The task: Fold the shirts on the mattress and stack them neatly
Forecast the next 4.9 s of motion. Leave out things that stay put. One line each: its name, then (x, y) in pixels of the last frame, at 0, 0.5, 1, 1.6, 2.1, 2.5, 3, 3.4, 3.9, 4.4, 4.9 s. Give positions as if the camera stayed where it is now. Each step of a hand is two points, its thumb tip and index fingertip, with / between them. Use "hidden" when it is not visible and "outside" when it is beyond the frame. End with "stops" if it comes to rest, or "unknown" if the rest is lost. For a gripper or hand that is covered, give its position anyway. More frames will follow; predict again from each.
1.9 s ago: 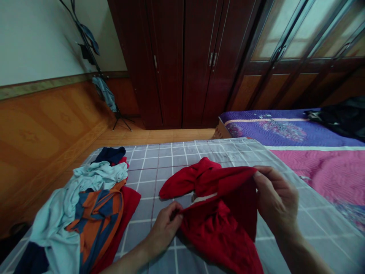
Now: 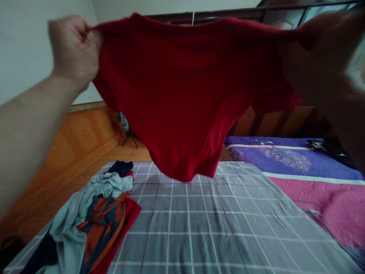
red printed T-shirt: (185, 91) (183, 166) (182, 221) (181, 208) (182, 207) (181, 209) (183, 209) (183, 209) (184, 210) (183, 213) (183, 213)

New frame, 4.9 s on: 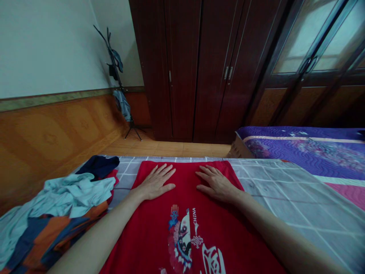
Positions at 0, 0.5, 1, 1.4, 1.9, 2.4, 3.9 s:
red printed T-shirt: (187, 227) (187, 227) (187, 227) (191, 236) (191, 236) (189, 237) (172, 245)
left hand: (174, 186)/(175, 171) (132, 195)/(137, 182) (75, 255)/(78, 258) outside outside outside unknown
right hand: (199, 185)/(197, 171) (202, 178)/(202, 166) (205, 175)/(205, 165) (209, 177)/(213, 178) (197, 180)/(199, 174) (114, 201)/(125, 183) unknown

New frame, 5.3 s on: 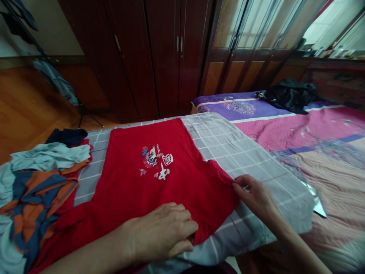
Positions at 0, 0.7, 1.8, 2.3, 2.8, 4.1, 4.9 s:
left hand: (192, 248)/(193, 237) (202, 165)/(204, 167) (187, 172)/(199, 166) (197, 178)/(207, 172) (196, 178)/(194, 161) (200, 185)/(198, 164) (56, 218)/(72, 202)
right hand: (234, 183)/(235, 186) (223, 184)/(220, 172) (220, 217)/(209, 212) (220, 216)/(209, 212) (216, 213)/(210, 210) (195, 193)/(199, 166) (170, 205)/(155, 184)

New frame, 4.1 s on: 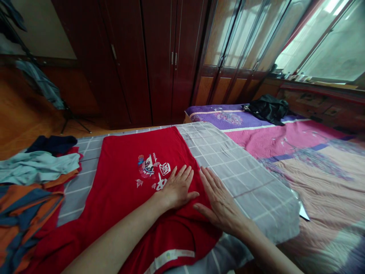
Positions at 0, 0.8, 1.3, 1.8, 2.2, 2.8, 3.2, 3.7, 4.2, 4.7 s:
red printed T-shirt: (147, 190) (150, 188) (151, 184) (155, 185) (157, 183) stops
left hand: (198, 194)/(194, 173) (33, 244)/(55, 222) (38, 231)/(33, 241) (36, 258)/(28, 273) (77, 222)/(74, 220) (115, 232)/(115, 210) (122, 264)/(119, 217) (107, 273)/(114, 266) (91, 213)/(103, 196) (80, 217)/(90, 212)
right hand: (194, 203)/(197, 175) (169, 218)/(154, 195) (160, 228)/(146, 209) (159, 228)/(146, 210) (158, 229)/(146, 210) (158, 229)/(146, 210) (159, 229)/(146, 210) (158, 228)/(145, 211) (159, 229)/(145, 211) (159, 240)/(138, 226)

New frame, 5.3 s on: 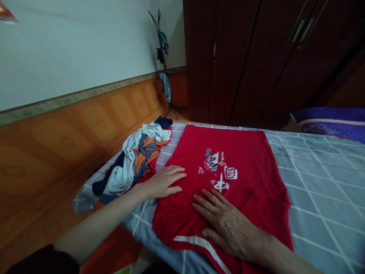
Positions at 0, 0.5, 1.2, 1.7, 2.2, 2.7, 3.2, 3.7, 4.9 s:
red printed T-shirt: (218, 179) (218, 179) (214, 185) (215, 188) (216, 192) (217, 173) (217, 169) stops
left hand: (179, 183)/(186, 174) (155, 247)/(173, 226) (144, 212)/(168, 214) unknown
right hand: (204, 232)/(191, 205) (235, 263)/(215, 223) outside/(284, 272) unknown

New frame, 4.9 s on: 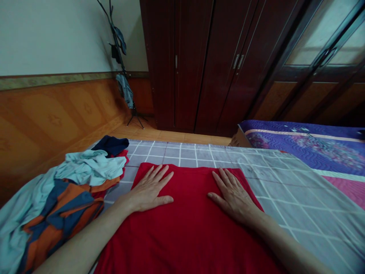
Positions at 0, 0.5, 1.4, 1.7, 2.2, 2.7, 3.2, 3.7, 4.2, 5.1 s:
red printed T-shirt: (189, 217) (189, 217) (189, 217) (189, 217) (196, 218) (194, 218) (183, 216) (183, 216) (183, 216) (179, 215)
left hand: (172, 200)/(173, 174) (179, 199)/(182, 175) (196, 245)/(196, 207) (133, 233)/(135, 201) outside/(142, 249) outside (166, 259)/(176, 229) (165, 266)/(181, 228) (165, 261)/(177, 229) (166, 263)/(178, 231)
right hand: (209, 193)/(213, 173) (208, 192)/(214, 172) (209, 192)/(214, 172) (209, 192)/(214, 172) (209, 192)/(214, 172) (209, 191)/(213, 172) (210, 192)/(214, 174) (199, 203)/(205, 183) outside/(217, 227) outside

